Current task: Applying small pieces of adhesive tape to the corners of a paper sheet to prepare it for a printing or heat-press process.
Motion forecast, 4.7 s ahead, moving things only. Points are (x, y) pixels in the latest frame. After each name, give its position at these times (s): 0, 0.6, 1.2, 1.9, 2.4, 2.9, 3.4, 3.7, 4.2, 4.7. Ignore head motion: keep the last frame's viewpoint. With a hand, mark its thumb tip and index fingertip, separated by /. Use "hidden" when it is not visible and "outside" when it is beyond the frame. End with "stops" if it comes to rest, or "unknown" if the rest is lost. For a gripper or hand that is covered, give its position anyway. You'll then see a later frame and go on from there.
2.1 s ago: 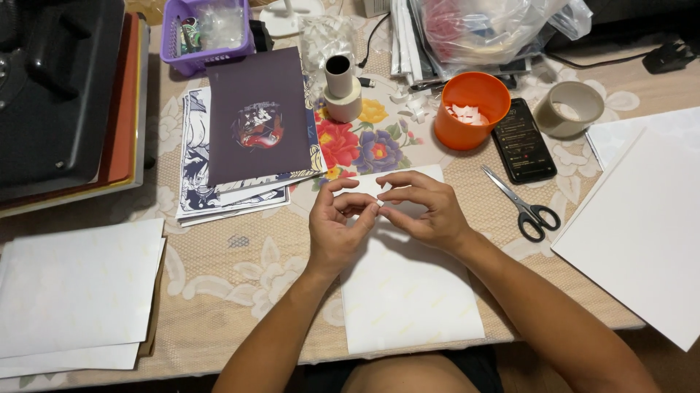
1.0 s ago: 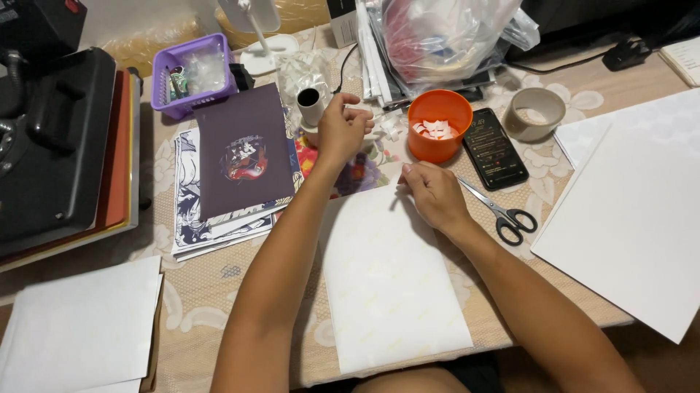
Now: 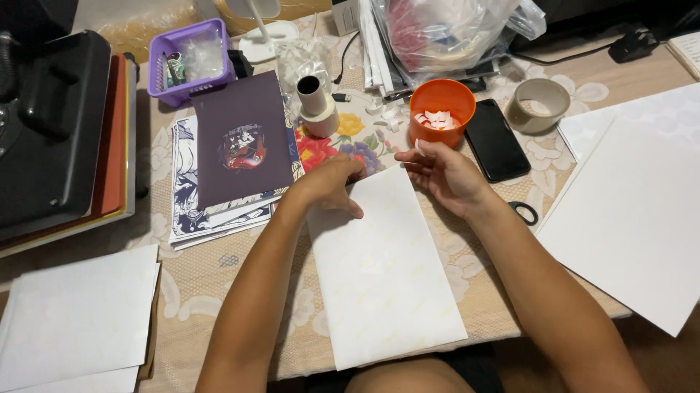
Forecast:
small white tape piece: (418, 144) (408, 169) (390, 150) (387, 163) (392, 156) (394, 179) (393, 181) hidden hidden hidden
left hand: (359, 221)/(361, 183) (373, 197)/(369, 180) (380, 197)/(379, 178) (380, 195)/(378, 174) (380, 197)/(377, 178) (384, 197)/(380, 179) (383, 196)/(379, 177) (382, 195)/(379, 175) (379, 196)/(373, 177) (379, 203)/(373, 188)
right hand: (423, 141)/(402, 155) (411, 156)/(398, 178) (391, 139)/(388, 134) (391, 160)/(386, 159) (403, 143)/(389, 149) (393, 174)/(383, 154) (394, 187)/(385, 156) (396, 177)/(394, 149) (438, 106)/(433, 95) (442, 122)/(440, 115)

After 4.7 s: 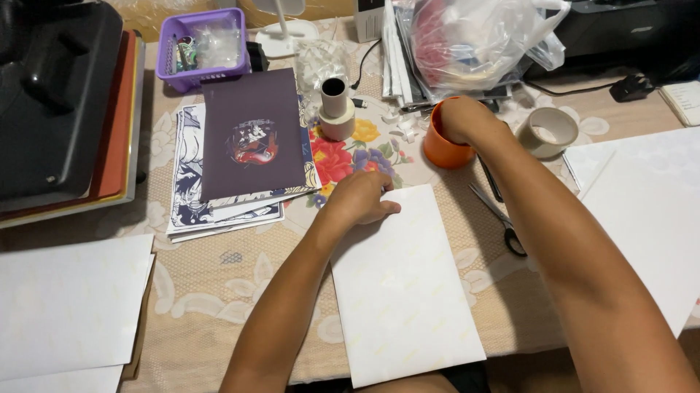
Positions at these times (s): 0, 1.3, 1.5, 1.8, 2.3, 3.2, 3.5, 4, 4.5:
small white tape piece: hidden hidden hidden hidden (460, 118) (423, 174) (424, 175) (411, 161) (411, 159)
black smartphone: (492, 180) (492, 180) (492, 180) (492, 180) (492, 180) (492, 180) (492, 180) (492, 180) (528, 156)
left hand: (396, 209)/(389, 194) (398, 198)/(390, 178) (398, 197)/(391, 178) (398, 198)/(392, 179) (398, 196)/(390, 177) (413, 179)/(415, 165) (412, 178)/(419, 167) (399, 166)/(411, 155) (397, 165)/(408, 155)
right hand: (455, 136)/(453, 129) (466, 119)/(464, 104) (464, 120)/(461, 108) (458, 119)/(464, 106) (460, 109)/(464, 103) (435, 170)/(430, 177) (435, 174)/(431, 179) (507, 151)/(529, 142) (490, 185)/(540, 152)

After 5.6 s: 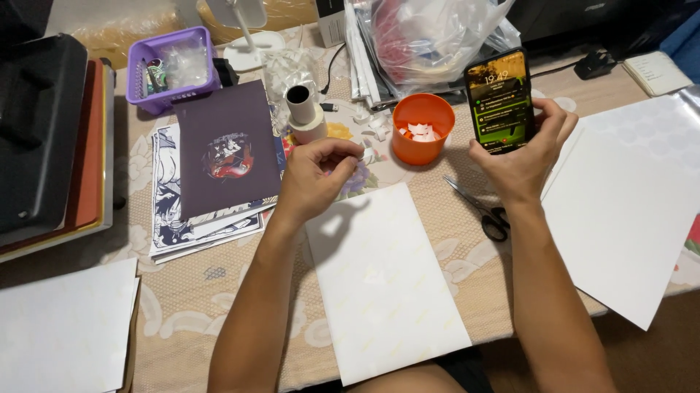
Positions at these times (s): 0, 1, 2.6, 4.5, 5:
small white tape piece: (366, 155) hidden (312, 209) (331, 195) (348, 202)
left hand: (352, 159)/(362, 151) (314, 139)/(322, 135) (303, 212)/(296, 205) (323, 203)/(318, 191) (336, 209)/(327, 195)
right hand: (478, 139)/(533, 104) (482, 138)/(543, 106) outside unknown

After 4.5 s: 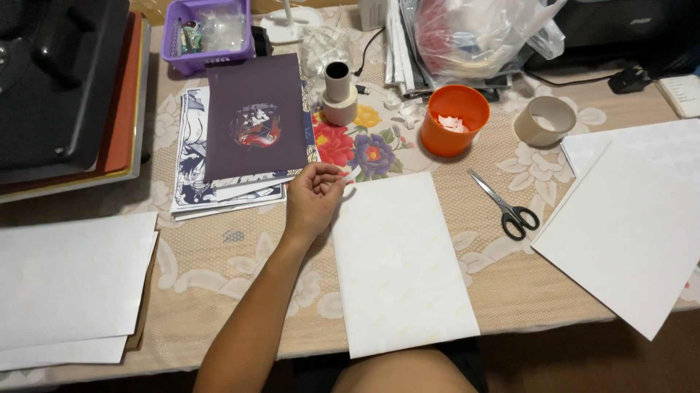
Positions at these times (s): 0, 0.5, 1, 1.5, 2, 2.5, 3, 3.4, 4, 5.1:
small white tape piece: (351, 176) (368, 184) (358, 186) (359, 189) (359, 186) (419, 137) (426, 176) (467, 147) (466, 145) (472, 142)
left hand: (342, 183)/(339, 170) (356, 190)/(349, 175) (355, 193)/(348, 174) (356, 194)/(348, 175) (356, 188)/(343, 171) (348, 177)/(339, 165) (377, 105)/(382, 97) (377, 198)/(370, 167) (368, 215)/(365, 175) (350, 230)/(348, 185)

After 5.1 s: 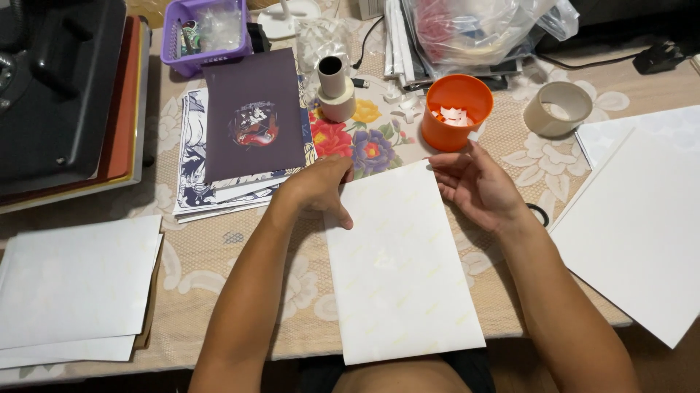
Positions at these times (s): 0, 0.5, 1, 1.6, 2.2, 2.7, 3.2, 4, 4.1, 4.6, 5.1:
white paper sheet with faint yellow marks: (400, 258) (400, 252) (405, 240) (396, 247) (395, 244) stops
small white tape piece: (474, 136) (482, 143) (501, 140) (357, 144) (356, 146) (356, 146) (355, 141) (355, 158) hidden hidden hidden
left hand: (347, 231)/(346, 185) (350, 200)/(350, 166) (361, 181)/(362, 173) (355, 180)/(354, 174) (354, 177)/(355, 174) (355, 177)/(356, 175) (354, 178)/(356, 174) (353, 178)/(353, 178) stops
right hand: (473, 140)/(432, 160) (488, 141)/(439, 166) (507, 133)/(466, 145) (359, 130)/(357, 127) (359, 138)/(358, 140) (358, 141)/(357, 144) (355, 125)/(348, 132) (356, 162)/(342, 140) (355, 167)/(342, 141) (358, 160)/(345, 143) (349, 156)/(338, 136)

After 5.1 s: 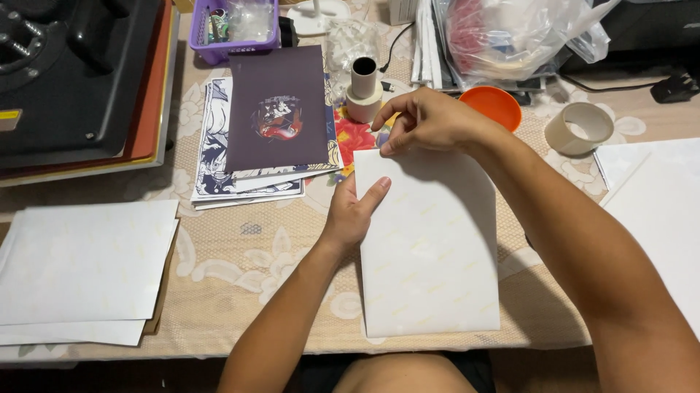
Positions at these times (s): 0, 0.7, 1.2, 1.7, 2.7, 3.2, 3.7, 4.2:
white paper sheet with faint yellow marks: (428, 241) (390, 171) (390, 149) outside (80, 262) stops
dark purple print with round illustration: (277, 109) (277, 109) (277, 109) (277, 109) (277, 109) (287, 103) (300, 98) (376, 274)
left hand: (390, 174)/(388, 179) (314, 138)/(317, 133) (346, 194)/(334, 159) outside (212, 209)/(194, 189) (286, 172)/(289, 154) (264, 121)/(269, 113) (228, 208)/(238, 198)
right hand: (385, 154)/(374, 133) (469, 235)/(464, 220) (473, 224)/(477, 205) (475, 251)/(481, 238) (473, 248)/(475, 240) (464, 253)/(465, 248) (477, 252)/(479, 248) (496, 239)/(483, 210)

